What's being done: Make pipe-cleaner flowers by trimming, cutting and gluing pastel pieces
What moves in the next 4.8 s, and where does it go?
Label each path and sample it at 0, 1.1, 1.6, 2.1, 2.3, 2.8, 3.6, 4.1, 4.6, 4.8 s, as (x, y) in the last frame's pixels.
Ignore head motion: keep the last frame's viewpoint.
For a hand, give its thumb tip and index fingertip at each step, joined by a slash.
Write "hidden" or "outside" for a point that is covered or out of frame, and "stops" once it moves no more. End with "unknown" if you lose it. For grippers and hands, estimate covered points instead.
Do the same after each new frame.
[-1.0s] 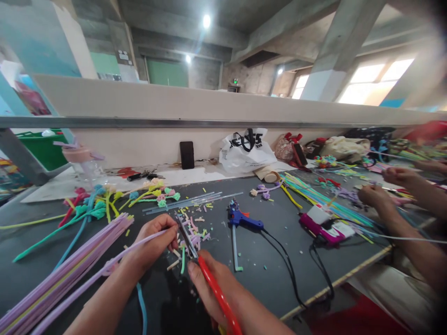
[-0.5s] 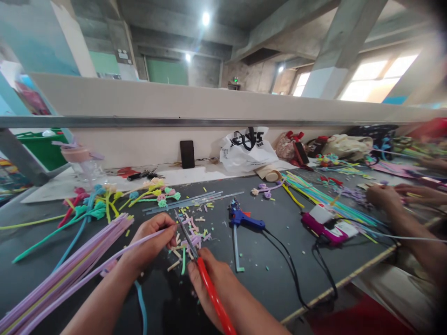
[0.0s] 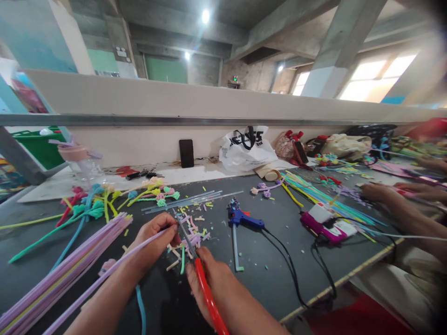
red and yellow handled scissors: (199, 265) (201, 265) (205, 262) (211, 263) (210, 263) (215, 262) (205, 261) stops
single lilac pipe cleaner: (115, 266) (98, 272) (96, 279) (117, 273) (131, 278) (136, 281) (145, 274) (146, 272) (147, 270) (147, 268)
right hand: (192, 265)/(190, 258) (192, 266)/(191, 263) (199, 261)/(197, 272) (199, 266)/(202, 275) (199, 267)/(202, 276) (205, 263)/(212, 275) (196, 265)/(199, 268) (195, 265)/(198, 264) (196, 260)/(195, 259) (197, 262)/(196, 259)

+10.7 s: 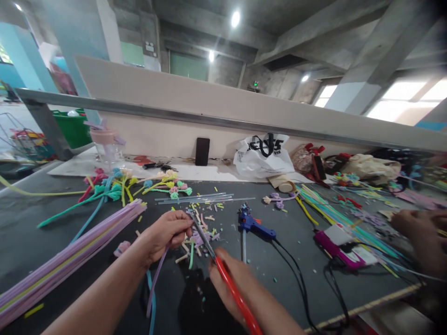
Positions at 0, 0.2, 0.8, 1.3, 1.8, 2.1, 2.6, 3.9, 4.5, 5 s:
right hand: (215, 265)/(217, 273) (218, 261)/(220, 269) (213, 266)/(215, 270) (213, 267)/(214, 269) (213, 267)/(213, 270) (213, 266)/(213, 269) (211, 265)/(209, 270) (214, 263)/(214, 270) (212, 265)/(208, 269) (218, 265)/(216, 271)

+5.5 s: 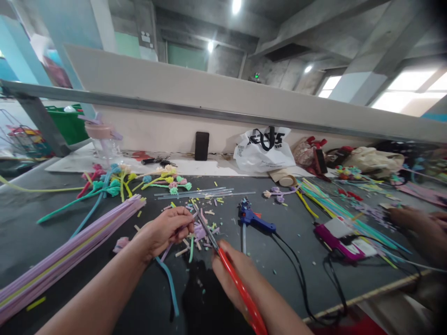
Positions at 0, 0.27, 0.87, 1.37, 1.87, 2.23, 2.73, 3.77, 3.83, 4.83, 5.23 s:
red and yellow handled scissors: (223, 256) (222, 256) (215, 261) (218, 260) (222, 256) (220, 258) stops
single lilac pipe cleaner: (169, 248) (170, 247) (171, 247) (171, 246) (171, 247) (172, 247) (174, 243) (195, 219) stops

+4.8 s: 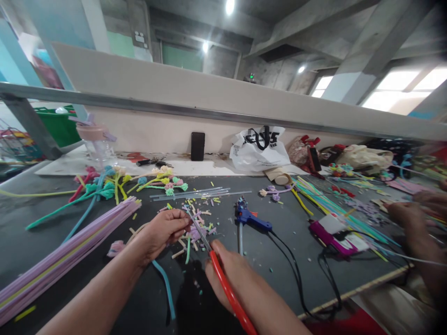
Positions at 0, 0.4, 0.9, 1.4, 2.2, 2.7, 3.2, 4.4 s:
right hand: (211, 261)/(210, 261) (213, 260)/(209, 263) (219, 261)/(214, 264) (215, 263)/(210, 264) (216, 262)/(217, 263) (212, 265)/(211, 264) (212, 265)/(210, 264) (218, 255)/(214, 261)

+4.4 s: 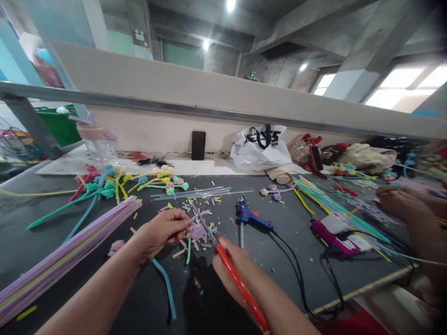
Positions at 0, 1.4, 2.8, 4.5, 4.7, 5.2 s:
red and yellow handled scissors: (221, 253) (219, 258) (222, 257) (11, 235) (25, 238) (25, 238)
left hand: (195, 221)/(188, 228) (193, 221)/(187, 228) (192, 224)/(187, 230) (106, 189)/(105, 183) (115, 191)/(112, 190) (123, 247)/(129, 242)
right hand: (220, 255)/(215, 261) (217, 262)/(216, 266) (217, 267)/(213, 265) (229, 261)/(221, 237) (227, 262)/(218, 240) (214, 269)/(204, 252)

